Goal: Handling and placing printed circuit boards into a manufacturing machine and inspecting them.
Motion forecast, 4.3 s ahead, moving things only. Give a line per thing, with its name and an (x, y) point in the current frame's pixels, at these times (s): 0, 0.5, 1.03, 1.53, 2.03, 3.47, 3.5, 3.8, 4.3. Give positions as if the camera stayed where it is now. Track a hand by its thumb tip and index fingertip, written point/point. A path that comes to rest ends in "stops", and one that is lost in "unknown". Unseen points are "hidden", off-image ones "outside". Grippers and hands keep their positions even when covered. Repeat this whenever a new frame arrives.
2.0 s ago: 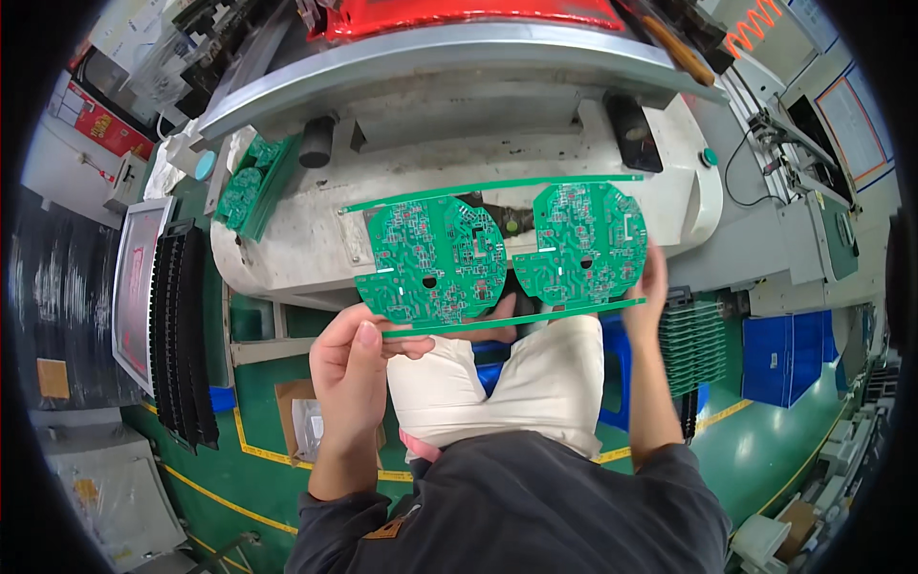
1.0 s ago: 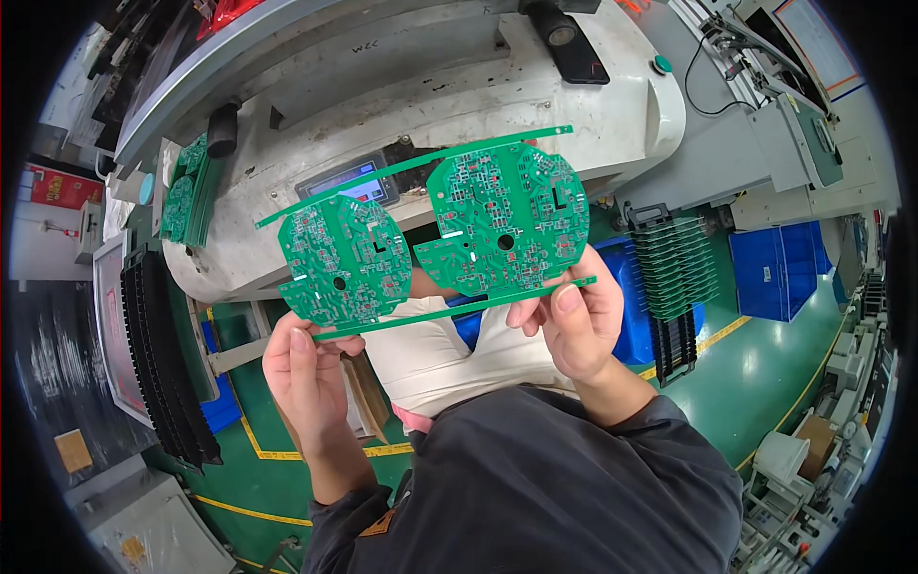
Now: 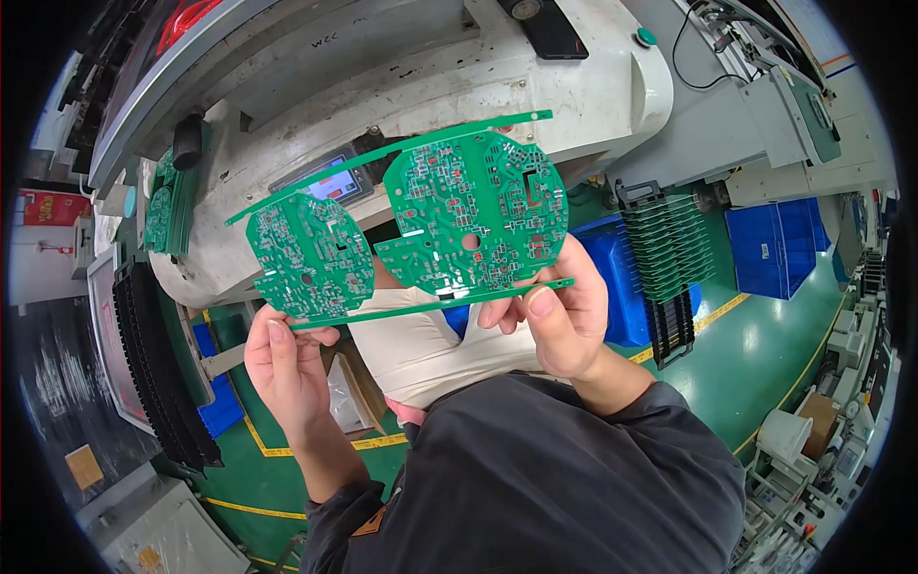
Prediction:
green twin circuit board panel: (397, 224) (397, 227) (464, 242) (486, 251) (531, 223) (676, 289) (676, 289) (674, 287) (688, 294)
left hand: (269, 324)/(290, 300) (269, 327)/(290, 303) (321, 366)/(345, 323) (343, 372)/(371, 327) (441, 325)/(456, 300) (532, 320)/(537, 308) (531, 319)/(537, 308) unknown
right hand: (531, 295)/(503, 233) (536, 298)/(506, 236) (517, 322)/(479, 255) (531, 326)/(495, 268) (560, 273)/(539, 243) (686, 288)/(679, 295) (685, 287)/(678, 295) (682, 286)/(674, 293) (684, 302)/(682, 298)

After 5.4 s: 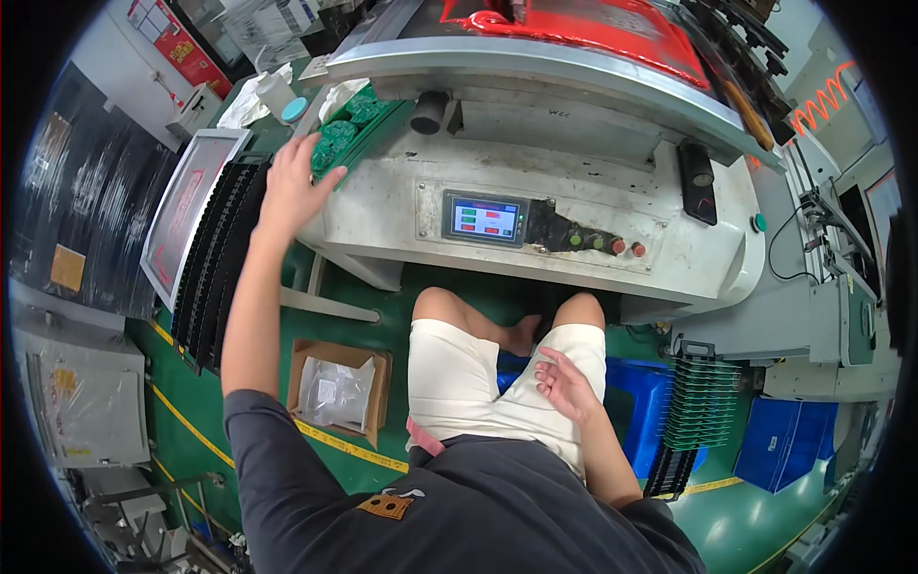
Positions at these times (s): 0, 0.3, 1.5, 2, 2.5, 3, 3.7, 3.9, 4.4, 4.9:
green twin circuit board panel: (349, 126) (351, 127) (520, 368) (536, 377) (580, 372) (575, 369) (540, 361) (526, 360) (536, 343) (549, 282)
green twin circuit board panel: hidden hidden hidden hidden hidden (578, 14) (578, 14) (571, 16) (588, 16) (587, 74)
left hand: (335, 166)/(319, 134) (335, 167)/(315, 136) (472, 395)/(473, 350) (484, 376)/(492, 377) (536, 358)/(542, 361) (522, 361)/(532, 364) (486, 352)/(497, 356) (472, 357)/(482, 363) (472, 345)/(483, 349) (437, 269)/(459, 270)
right hand: (564, 357)/(545, 351) (564, 361)/(547, 354) (573, 374)/(565, 374) (578, 383)/(575, 384) (606, 392)/(607, 390) (622, 379)/(617, 374) (628, 39)/(643, 10) (627, 45)/(642, 13) (644, 65)/(643, 0) (684, 96)/(687, 40)

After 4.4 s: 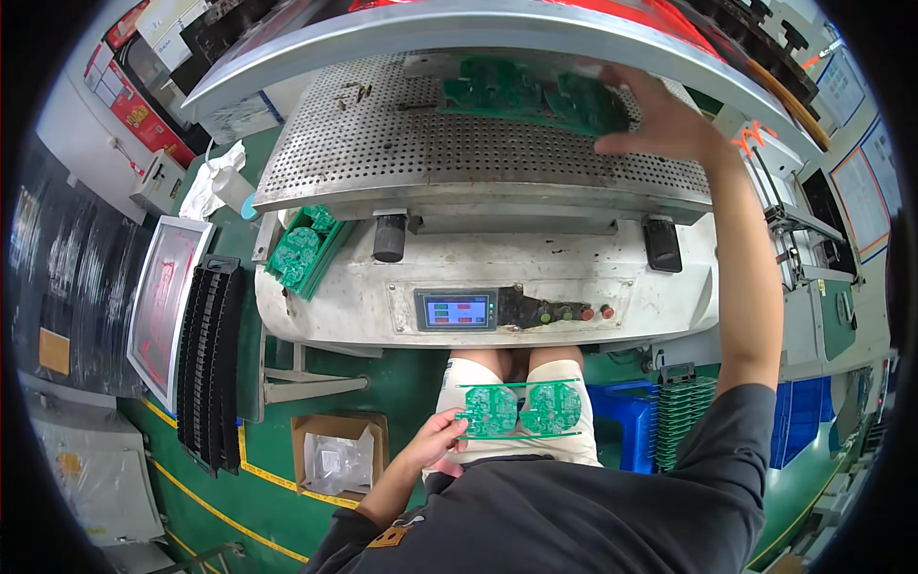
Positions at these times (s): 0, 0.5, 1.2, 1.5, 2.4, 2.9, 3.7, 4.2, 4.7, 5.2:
green twin circuit board panel: (521, 409) (523, 385) (529, 64) (520, 72) (522, 80) (520, 82) (526, 83) (526, 83) hidden hidden
green twin circuit board panel: (539, 96) (543, 173) (543, 173) (543, 173) (543, 173) (543, 173) (543, 173) (543, 173) (553, 316) (577, 329)
left hand: (462, 421)/(473, 422) (422, 396)/(441, 387) (448, 70)/(427, 83) (444, 85)/(428, 79) (457, 83)/(437, 96) (457, 84)/(438, 98) (434, 268)/(453, 242) (432, 202)/(455, 197) (439, 357)/(463, 340) (466, 369)/(490, 350)
right hand: (602, 147)/(598, 63) (648, 207)/(650, 120) (600, 75)/(605, 61) (576, 86)/(594, 67) (593, 88)/(592, 68) (593, 90)/(588, 72) (756, 237)/(758, 222) (713, 261)/(728, 246) (707, 286)/(726, 275) (579, 397)/(582, 371)

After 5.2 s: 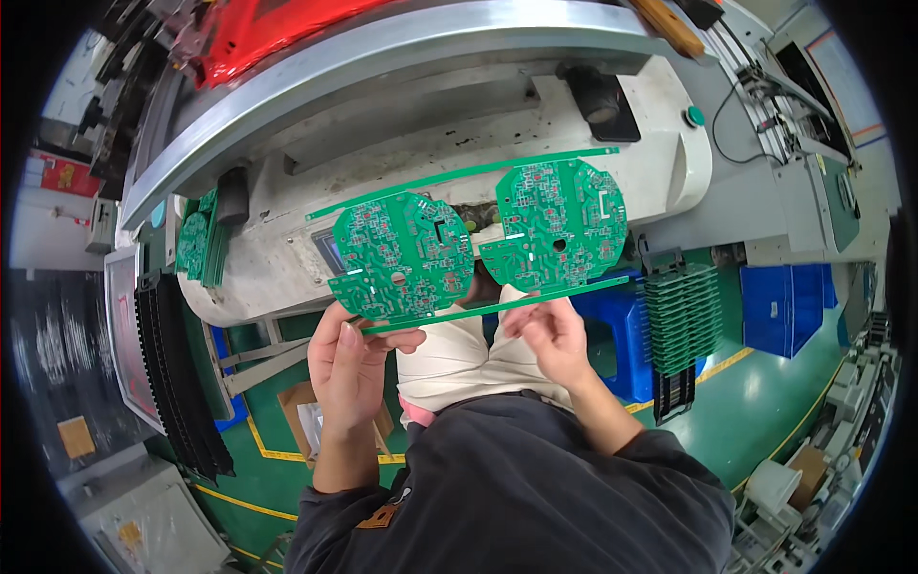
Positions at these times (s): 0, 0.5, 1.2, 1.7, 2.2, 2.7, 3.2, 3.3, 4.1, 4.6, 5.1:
green twin circuit board panel: (478, 241) (473, 258) (509, 273) (516, 272) (522, 270) (580, 256) (738, 379) (721, 392) (671, 351) stops
black slotted rack holding circuit boards: (680, 333) (680, 333) (680, 333) (680, 333) (680, 333) (680, 333) (680, 333) (680, 333) (680, 333) (680, 333) (661, 321)
left hand: (343, 326)/(375, 292) (338, 350)/(365, 314) (366, 353)/(395, 319) (376, 350)/(403, 318) (398, 356)/(423, 320) (521, 335)/(531, 307) (489, 298)/(493, 296) (492, 300)/(495, 296) (490, 316)/(490, 312) stops
right hand: (528, 319)/(527, 284) (560, 329)/(546, 264) (584, 360)/(579, 300) (592, 361)/(585, 302) (595, 340)/(591, 282) (607, 305)/(599, 272) (744, 392)/(745, 383) (730, 401)/(730, 394) (685, 366)/(681, 365) (694, 373)/(691, 375) (677, 400)/(672, 392)

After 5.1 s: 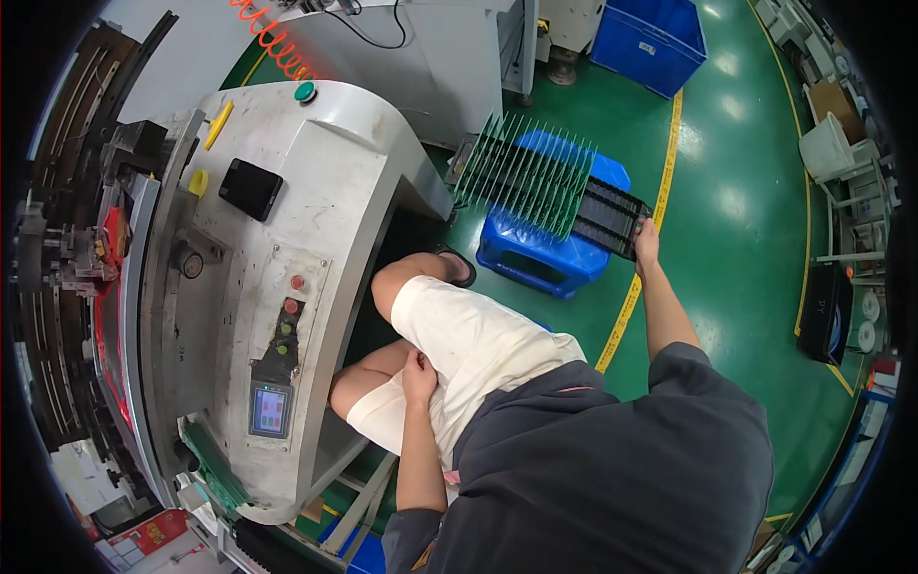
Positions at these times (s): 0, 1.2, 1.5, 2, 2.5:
right hand: (648, 218)/(637, 218) (635, 205)/(628, 209) (635, 204)/(629, 215) (634, 201)/(629, 213) (641, 204)/(637, 212)

